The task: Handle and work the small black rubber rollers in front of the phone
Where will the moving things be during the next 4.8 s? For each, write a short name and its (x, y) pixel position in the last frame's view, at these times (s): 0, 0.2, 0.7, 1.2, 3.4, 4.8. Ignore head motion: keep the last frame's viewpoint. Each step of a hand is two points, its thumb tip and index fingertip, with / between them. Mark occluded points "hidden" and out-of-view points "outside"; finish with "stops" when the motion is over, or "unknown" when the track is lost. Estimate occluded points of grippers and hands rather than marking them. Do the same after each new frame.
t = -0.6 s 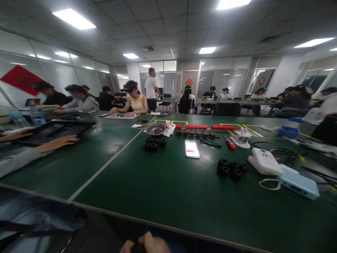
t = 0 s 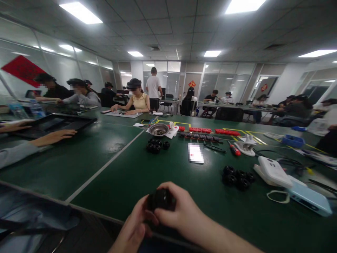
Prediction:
black rubber roller: (161, 200) (173, 156) (165, 148) stops
black rubber roller: (229, 171) (229, 171) (229, 171) (229, 171) (195, 171) (195, 167)
right hand: (157, 211)/(156, 193) (170, 161)/(171, 153) (163, 151)/(166, 145) (185, 162)/(186, 157) (198, 166)/(199, 166) (197, 167)/(198, 163)

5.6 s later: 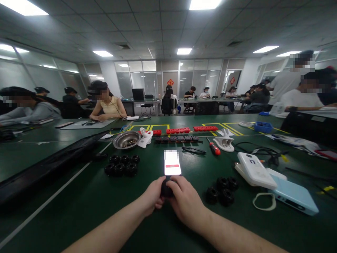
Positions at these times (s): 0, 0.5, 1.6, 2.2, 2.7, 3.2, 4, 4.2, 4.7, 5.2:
left hand: (164, 174)/(168, 185) (163, 172)/(167, 182) (168, 174)/(171, 180) (170, 176)/(171, 180) (169, 174)/(170, 179) (168, 174)/(170, 179) (169, 174)/(169, 178) (168, 173)/(168, 177) (171, 177)/(171, 180) (167, 174)/(168, 177)
right hand: (169, 197)/(166, 182) (171, 195)/(168, 177) (171, 190)/(173, 170) (172, 188)/(173, 175) (170, 191)/(171, 177) (170, 194)/(171, 174) (172, 190)/(170, 180) (174, 191)/(168, 177) (171, 193)/(169, 181) (171, 191)/(171, 184)

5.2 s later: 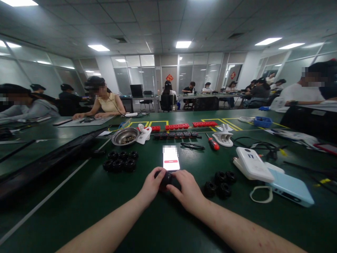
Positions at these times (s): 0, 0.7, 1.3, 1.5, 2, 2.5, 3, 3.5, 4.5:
right hand: (169, 186)/(169, 179) (169, 187)/(167, 173) (168, 190)/(167, 172) (168, 187)/(168, 178) (168, 187)/(170, 177) (168, 186)/(170, 180) (168, 186)/(169, 176) stops

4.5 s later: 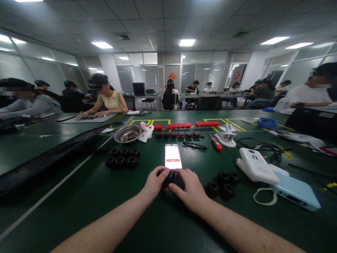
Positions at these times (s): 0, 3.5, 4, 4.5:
black rubber roller: (169, 178) (160, 157) (183, 216) (180, 214)
left hand: (170, 168)/(170, 172) (153, 151)/(164, 157) (190, 212)/(191, 216) (184, 207)/(186, 210)
right hand: (170, 185)/(172, 172) (225, 168)/(200, 152) (224, 153)/(214, 149) (226, 147)/(205, 148)

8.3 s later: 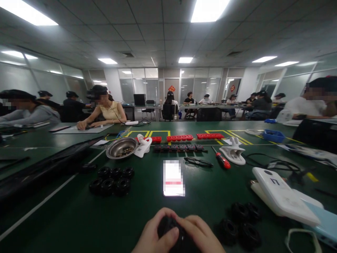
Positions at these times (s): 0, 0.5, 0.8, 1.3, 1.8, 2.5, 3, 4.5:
black rubber roller: (171, 231) (174, 231) (172, 229) (175, 230) (172, 235) (173, 229) (173, 232) (172, 238)
left hand: (176, 228)/(177, 222) (178, 234)/(177, 212) (176, 232)/(173, 206) (178, 233)/(175, 209) (175, 231)/(176, 213) (176, 230)/(172, 208) (176, 232)/(173, 210) (176, 233)/(177, 216)
right hand: (181, 248)/(173, 215) (182, 250)/(176, 219) (184, 238)/(177, 215) (182, 244)/(175, 215) outside/(176, 214) (185, 237)/(179, 217) (184, 240)/(180, 225) outside/(178, 223)

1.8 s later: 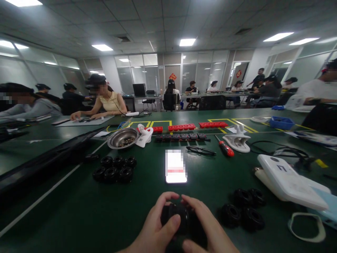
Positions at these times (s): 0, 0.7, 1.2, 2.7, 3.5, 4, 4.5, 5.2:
right hand: (182, 242)/(179, 199) (189, 220)/(183, 202) (188, 223)/(183, 209) (187, 242)/(181, 208) (186, 234)/(183, 216) (188, 232)/(184, 217) (182, 242)/(181, 211) (184, 242)/(180, 212)

